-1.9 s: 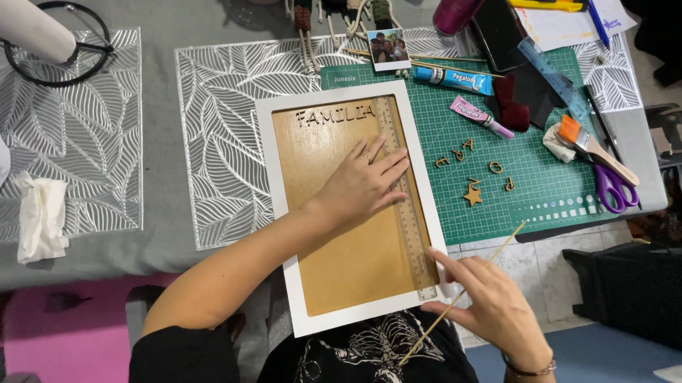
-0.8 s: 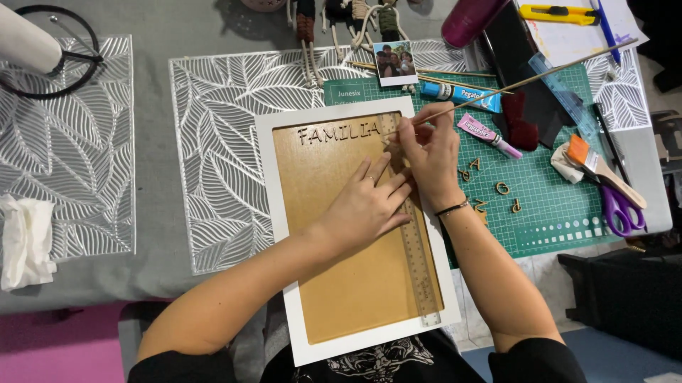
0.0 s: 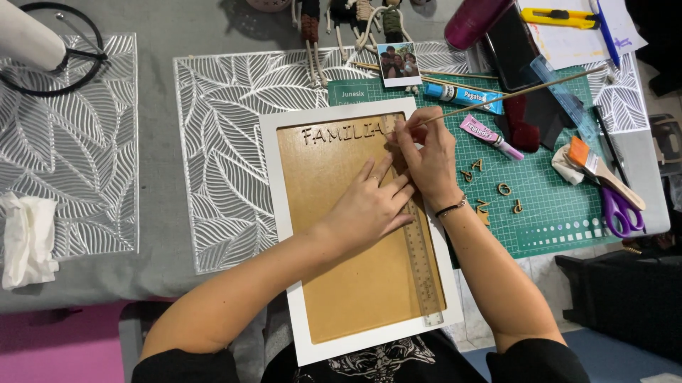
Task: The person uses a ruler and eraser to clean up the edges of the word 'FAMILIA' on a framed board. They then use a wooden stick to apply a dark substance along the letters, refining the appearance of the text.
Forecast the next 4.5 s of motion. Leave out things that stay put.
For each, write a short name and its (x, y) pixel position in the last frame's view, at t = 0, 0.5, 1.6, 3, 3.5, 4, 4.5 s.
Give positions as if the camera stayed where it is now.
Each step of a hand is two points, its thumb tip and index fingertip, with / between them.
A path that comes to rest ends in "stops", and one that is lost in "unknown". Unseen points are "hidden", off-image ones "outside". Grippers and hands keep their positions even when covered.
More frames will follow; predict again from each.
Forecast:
long wooden skewer: (497, 100) (497, 101) (504, 98) (504, 88) (487, 102) (536, 262) (512, 338)
left hand: (416, 218)/(413, 187) (417, 217)/(413, 187) (417, 218)/(414, 185) (416, 218)/(415, 184) (418, 218)/(416, 184) (404, 230)/(421, 195) (431, 345)/(443, 297)
right hand: (398, 124)/(410, 123) (398, 123)/(410, 124) (403, 121)/(413, 122) (403, 119)/(413, 121) (412, 118)/(421, 118) (504, 185)/(496, 171) (496, 281)/(479, 268)

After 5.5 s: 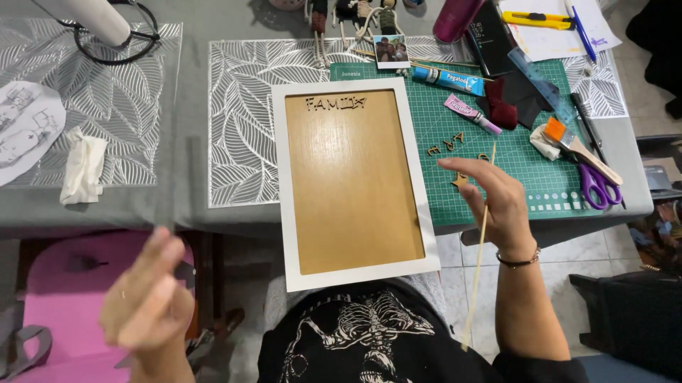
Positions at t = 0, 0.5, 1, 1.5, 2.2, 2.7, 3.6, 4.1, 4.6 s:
long clear ruler: (166, 170) (185, 134) (190, 125) stops
short translucent blue ruler: (538, 83) (538, 83) (538, 83) (538, 83) (538, 83) (538, 83) (529, 75) (413, 103) (346, 122)
long wooden skewer: (481, 243) (390, 155) (439, 124) (430, 140) (381, 123) (383, 126) (528, 121) (436, 126) (398, 146)
left hand: (189, 287)/(176, 291) (212, 211)/(219, 181) (268, 151)/(253, 115) (299, 146)/(272, 106) (299, 147)/(273, 108) (300, 148)/(273, 109) (303, 156)/(275, 107) (299, 148)/(276, 109) (326, 157)/(323, 127)
right hand: (462, 190)/(443, 169) (381, 111)/(382, 101) (422, 78)/(419, 81) (411, 108)/(414, 100) (361, 105)/(365, 93) (368, 103)/(366, 88) (535, 99)/(546, 88) (427, 118)/(431, 97) (383, 125)/(384, 117)

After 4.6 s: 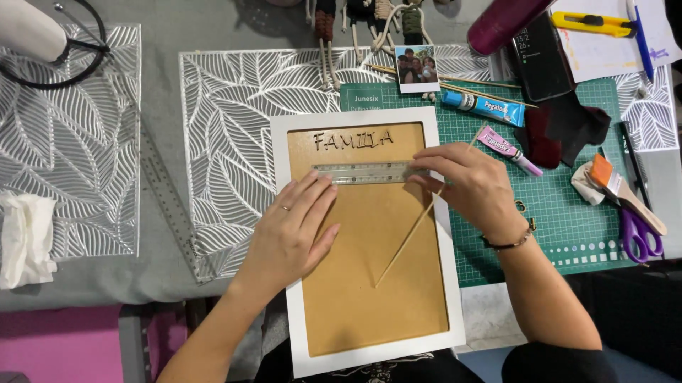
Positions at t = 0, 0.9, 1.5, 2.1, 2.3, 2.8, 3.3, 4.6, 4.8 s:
white picture frame with tan backing: (365, 236) (365, 236) (365, 236) (365, 236) (365, 236) (365, 236) (365, 236) (346, 246) (326, 248)
short translucent blue ruler: (365, 173) (356, 163) (354, 162) (353, 160) (354, 161) (356, 161) (357, 162) (408, 211) (408, 211)
long wooden skewer: (429, 206) (428, 209) (427, 208) (427, 211) (428, 211) (429, 209) (429, 211) outside outside
left hand: (343, 226)/(338, 188) (338, 223)/(329, 179) (339, 221)/(328, 176) (339, 222)/(325, 174) (340, 223)/(326, 173) (341, 225)/(329, 173) (342, 225)/(329, 173) (278, 211)/(252, 209) (261, 196)/(242, 187)
right hand: (411, 177)/(413, 168) (415, 162)/(408, 160) (413, 162)/(405, 159) (414, 163)/(405, 158) (415, 163)/(404, 158) (417, 162)/(407, 159) (417, 163)/(407, 159) (401, 366)/(413, 367) outside/(357, 382)

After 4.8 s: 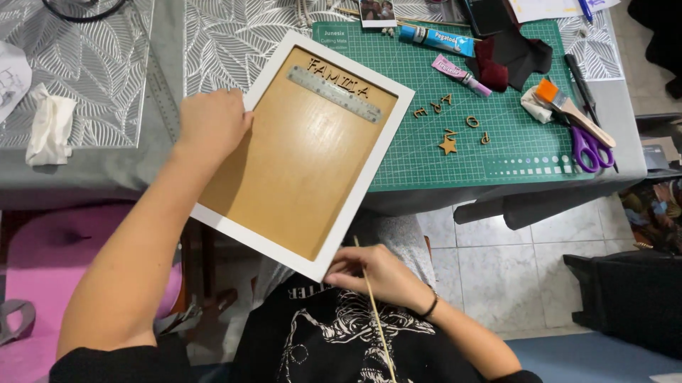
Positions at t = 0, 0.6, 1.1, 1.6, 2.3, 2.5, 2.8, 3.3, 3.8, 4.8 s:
white picture frame with tan backing: (299, 150) (293, 136) (300, 123) (299, 119) (293, 118) stops
short translucent blue ruler: (335, 94) (335, 94) (335, 94) (335, 94) (335, 94) (335, 94) (361, 92) stops
long wooden skewer: (376, 314) (413, 172) (414, 186) (424, 171) (559, 153) (611, 182) (559, 115) (530, 59) (512, 106) (512, 106)
left hand: (248, 115)/(231, 108) (257, 86)/(246, 85) (293, 66)/(285, 66) (293, 65)/(291, 67) (293, 88)/(291, 52) (328, 137)/(314, 91) (371, 171)/(366, 113) stops
right hand: (327, 283)/(325, 267) (397, 148)/(402, 117) (394, 180)/(404, 143) (396, 181)/(400, 162) (553, 120)/(538, 117) (582, 98)/(570, 102) (569, 99)/(562, 105) (542, 109)/(552, 100) (533, 112)/(544, 111) (380, 174)/(381, 150)

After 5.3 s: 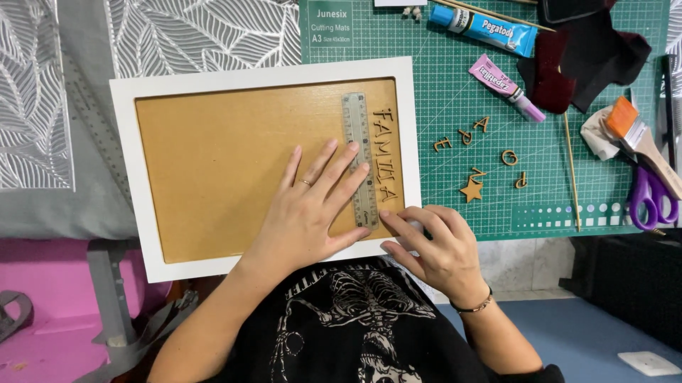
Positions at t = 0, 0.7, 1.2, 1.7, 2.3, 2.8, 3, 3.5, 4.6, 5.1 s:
right hand: (383, 241)/(385, 215) (384, 240)/(385, 214) (384, 240)/(384, 214) (386, 240)/(390, 218) (386, 239)/(387, 218) (417, 142)/(418, 128) (403, 121)/(401, 104) (398, 119)/(394, 102) (398, 122)/(397, 107) (397, 122)/(395, 108)

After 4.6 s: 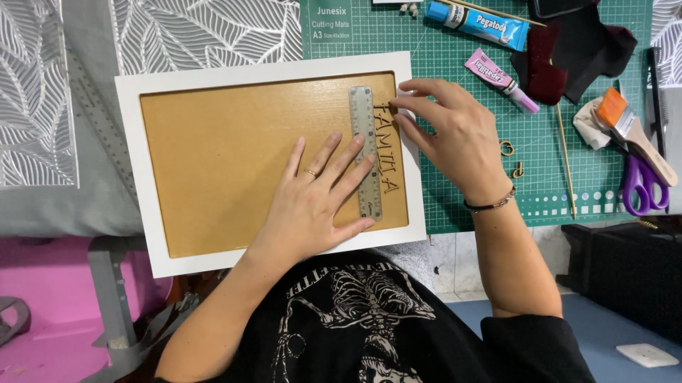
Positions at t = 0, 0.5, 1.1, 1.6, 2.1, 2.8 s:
right hand: (398, 114)/(396, 99) (396, 114)/(395, 100) (390, 119)/(394, 114) (387, 117)/(393, 114) (390, 124)/(398, 118) (388, 142)/(391, 130)

